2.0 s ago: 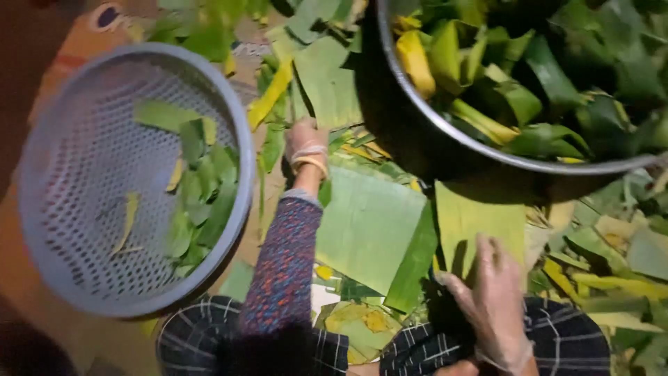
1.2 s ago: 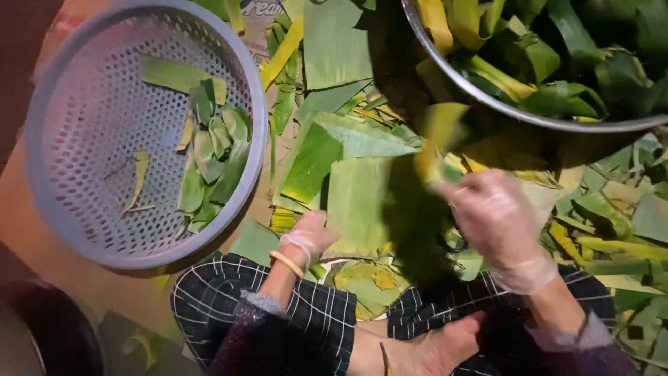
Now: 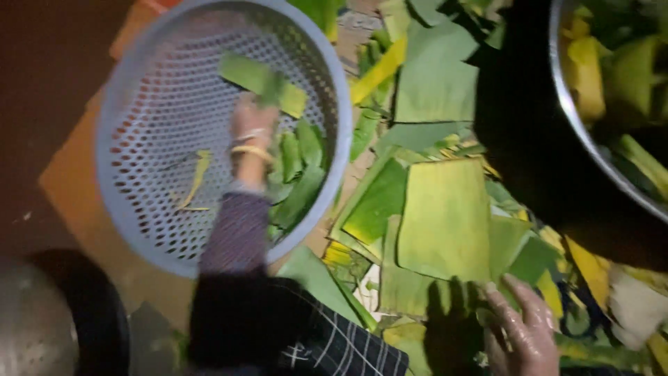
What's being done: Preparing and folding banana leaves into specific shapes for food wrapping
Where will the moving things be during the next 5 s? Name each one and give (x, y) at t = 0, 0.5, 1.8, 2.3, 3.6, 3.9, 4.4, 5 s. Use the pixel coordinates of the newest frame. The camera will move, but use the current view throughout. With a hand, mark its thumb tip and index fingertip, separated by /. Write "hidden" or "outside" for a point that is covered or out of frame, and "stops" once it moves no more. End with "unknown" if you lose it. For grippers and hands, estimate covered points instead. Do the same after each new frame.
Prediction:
yellow-green banana leaf wrapper: (445, 219) (445, 219) (388, 244) (394, 273) (391, 310) (414, 315) (499, 319) (462, 374)
small dark green folded leaf packet: (271, 90) (445, 246) hidden hidden hidden hidden hidden hidden
left hand: (277, 112)/(259, 99) (395, 245)/(387, 231) (396, 266)/(405, 255) (407, 279)/(403, 246) (432, 307)/(422, 259) (369, 290)/(383, 276) (437, 344)/(432, 306) (483, 372)/(476, 315)
right hand: (485, 326)/(484, 294) (445, 268)/(461, 255) (423, 332)/(438, 322) (431, 342)/(433, 295) (464, 340)/(449, 312) (474, 348)/(459, 306) (474, 361)/(485, 330) (483, 342)/(476, 323)

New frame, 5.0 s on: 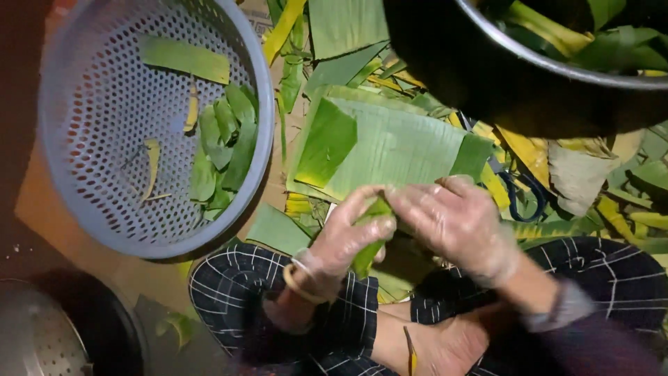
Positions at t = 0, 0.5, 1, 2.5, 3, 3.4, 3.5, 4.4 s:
yellow-green banana leaf wrapper: (371, 232) (362, 214) (406, 197) hidden hidden hidden hidden hidden
light green folded leaf packet: hidden (206, 123) hidden (206, 107) (182, 106) (450, 215) (466, 210) (666, 214)
large pale ribbed banana leaf: (395, 148) (395, 148) (395, 148) (395, 148) (395, 148) (395, 148) (395, 162) (438, 264)
left hand: (391, 227)/(396, 193) (351, 194)/(356, 174) (378, 143)/(388, 132) (235, 123)/(213, 110) (195, 113)/(214, 113) (312, 147)/(306, 137) (309, 140)/(308, 138) (310, 158)/(298, 143)
right hand: (405, 214)/(388, 195) (364, 241)/(374, 200) (404, 227)/(414, 183) unknown

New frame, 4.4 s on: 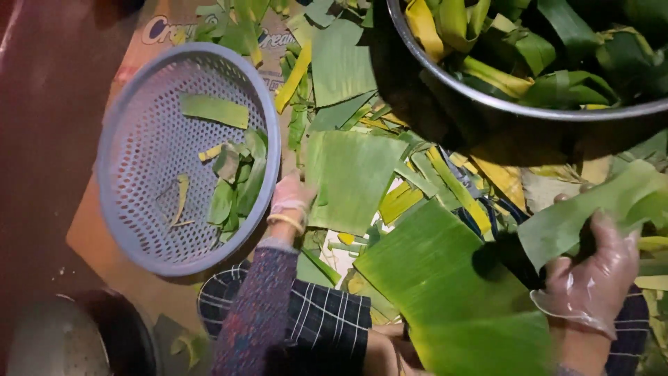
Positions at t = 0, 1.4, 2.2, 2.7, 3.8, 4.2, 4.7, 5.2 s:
light green folded leaf packet: (590, 214) (532, 192) (521, 198) (453, 190) (502, 192) (376, 178) (356, 179) (353, 176)
green rectangular banana leaf sheet: (353, 180) (358, 127) stops
gray-green square banana leaf wrapper: (341, 63) (292, 54) (391, 163) (391, 163) (390, 168) (355, 181) (384, 180) (387, 181)
left hand: (310, 189)/(300, 177) (250, 89)/(245, 68) (347, 112)/(356, 83) (347, 202)/(332, 197) (330, 224)/(319, 210) (352, 252)/(343, 233) (316, 215)/(324, 201) (344, 198)/(335, 184)
right hand: (587, 223)/(601, 197) (540, 200)/(540, 182) (522, 206)/(535, 180) (455, 195)/(462, 169) (499, 199)/(513, 177) (373, 196)/(380, 179) (356, 190)/(376, 175) (354, 191)/(372, 177)

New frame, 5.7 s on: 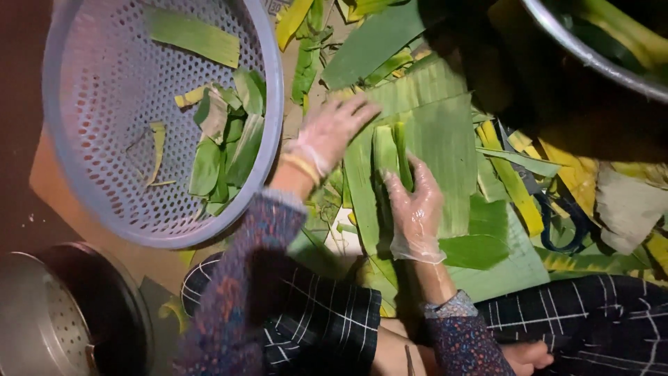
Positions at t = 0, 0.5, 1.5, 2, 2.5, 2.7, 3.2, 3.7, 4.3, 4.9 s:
light green folded leaf packet: (389, 157) (374, 162) hidden hidden hidden hidden hidden hidden hidden hidden
green rectangular banana leaf sheet: (417, 84) (417, 84) (391, 88) (387, 83) (379, 94) (373, 81) hidden hidden hidden hidden
gray-green square banana leaf wrapper: (433, 162) (430, 157) (419, 163) (421, 149) (398, 153) (383, 141) (368, 141) (343, 168) (349, 167) (363, 208)
left hand: (341, 118)/(373, 104) (329, 128)/(341, 128) (354, 177)/(372, 166) (372, 164)/(373, 151) (375, 171)/(343, 168) (374, 180)/(357, 152) (387, 191)/(385, 172) (369, 165)/(377, 175) (370, 175)/(384, 186) (403, 223)/(411, 213)
right hand: (385, 172)/(408, 151) (379, 174)/(398, 147) (379, 191)/(380, 168) (369, 191)/(387, 164) (375, 190)/(376, 174) (372, 193)/(391, 164) (382, 223)/(395, 179) (383, 232)/(385, 203) (403, 245)/(407, 215) (423, 250)/(419, 202)

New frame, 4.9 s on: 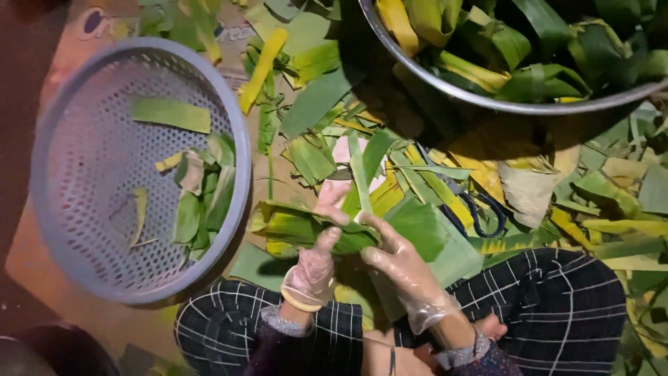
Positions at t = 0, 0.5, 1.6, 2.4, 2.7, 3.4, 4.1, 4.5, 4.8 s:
large pale ribbed banana leaf: (444, 251) (444, 251) (444, 251) (444, 251) (444, 251) (444, 251) (375, 243) (383, 238) (394, 235)
gray-green square banana leaf wrapper: (308, 228) (344, 213) (338, 252) (354, 242) (406, 157) hidden hidden hidden hidden
left hand: (338, 232)/(345, 225) (354, 261)/(351, 238) (348, 284)/(328, 243) (318, 198)/(338, 200) (309, 194)/(344, 159) (304, 211)/(306, 192) (376, 262)/(359, 217) (297, 212)/(299, 209) (307, 239)/(315, 216)
right hand: (360, 253)/(358, 219) (358, 271)/(358, 235) (338, 276)/(345, 228) (361, 266)/(368, 217) (413, 179)/(419, 144) (438, 67)/(437, 26) (407, 206)/(389, 192) (487, 175)/(492, 161) (487, 193)/(495, 148)

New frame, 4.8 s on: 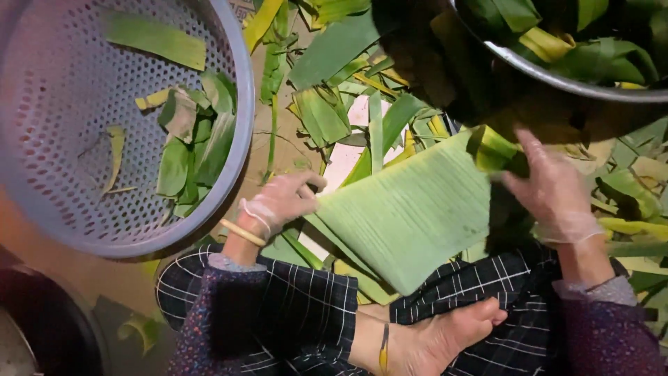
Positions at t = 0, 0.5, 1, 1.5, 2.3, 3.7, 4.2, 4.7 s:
large pale ribbed banana leaf: (412, 214) (388, 211) (388, 217) (388, 184) (370, 79) stops
pale green banana leaf piece: (344, 256) (344, 256) (344, 256) (344, 256) (363, 229) (346, 180) stops
leaf strip with bright green folded corner: hidden (508, 159) (507, 192) (471, 207) (495, 176) (381, 183) (386, 171) (372, 135)
left hand: (309, 206)/(319, 181) (303, 190)/(328, 176) (345, 186)/(343, 188) (367, 157)/(351, 138) (345, 187)/(353, 139) (387, 222)/(390, 222) (367, 198)/(370, 194) (366, 184)/(382, 162)
right hand: (508, 177)/(527, 128) (373, 202)/(368, 149) (449, 133)/(451, 123) (458, 153)/(453, 146) (541, 168)/(545, 144) (387, 144)/(367, 144) (354, 119)/(350, 121) (392, 216)/(384, 189)

